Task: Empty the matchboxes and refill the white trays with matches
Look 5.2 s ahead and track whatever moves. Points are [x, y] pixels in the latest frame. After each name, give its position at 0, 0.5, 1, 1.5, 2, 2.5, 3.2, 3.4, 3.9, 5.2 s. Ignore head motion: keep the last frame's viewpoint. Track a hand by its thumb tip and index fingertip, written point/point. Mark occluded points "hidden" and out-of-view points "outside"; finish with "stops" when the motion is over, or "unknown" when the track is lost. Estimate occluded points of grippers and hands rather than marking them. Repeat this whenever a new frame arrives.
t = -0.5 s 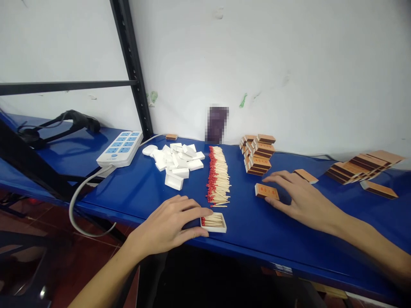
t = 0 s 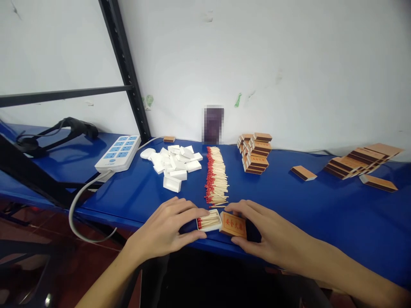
white matchbox tray: [209, 221] [206, 230] hidden hidden hidden hidden hidden hidden hidden hidden
orange-brown matchbox sleeve: [233, 225] [221, 232] [257, 202] [307, 166] [308, 165] [308, 163] [307, 159] stops
white matchbox tray: [172, 183] [172, 183] [172, 183] [172, 183] [172, 183] [175, 187] [181, 208] stops
bunch of red-tipped matches: [209, 221] [204, 230] hidden hidden hidden hidden hidden hidden hidden hidden
left hand: [204, 235]/[208, 216] [207, 248]/[209, 221] [205, 255]/[209, 214] [201, 235]/[207, 213] [198, 213]/[200, 205] [176, 190]/[176, 180] [172, 192]/[178, 195] [172, 190]/[173, 190] [167, 186]/[148, 200] [149, 205]/[159, 195]
right hand: [235, 238]/[224, 213] [225, 246]/[215, 225] [258, 207]/[253, 195] [299, 171]/[305, 169] [300, 168]/[309, 165] [279, 169]/[277, 172] [227, 201]/[225, 202] [226, 199]/[225, 200] [227, 200]/[227, 204] [230, 209]/[230, 215]

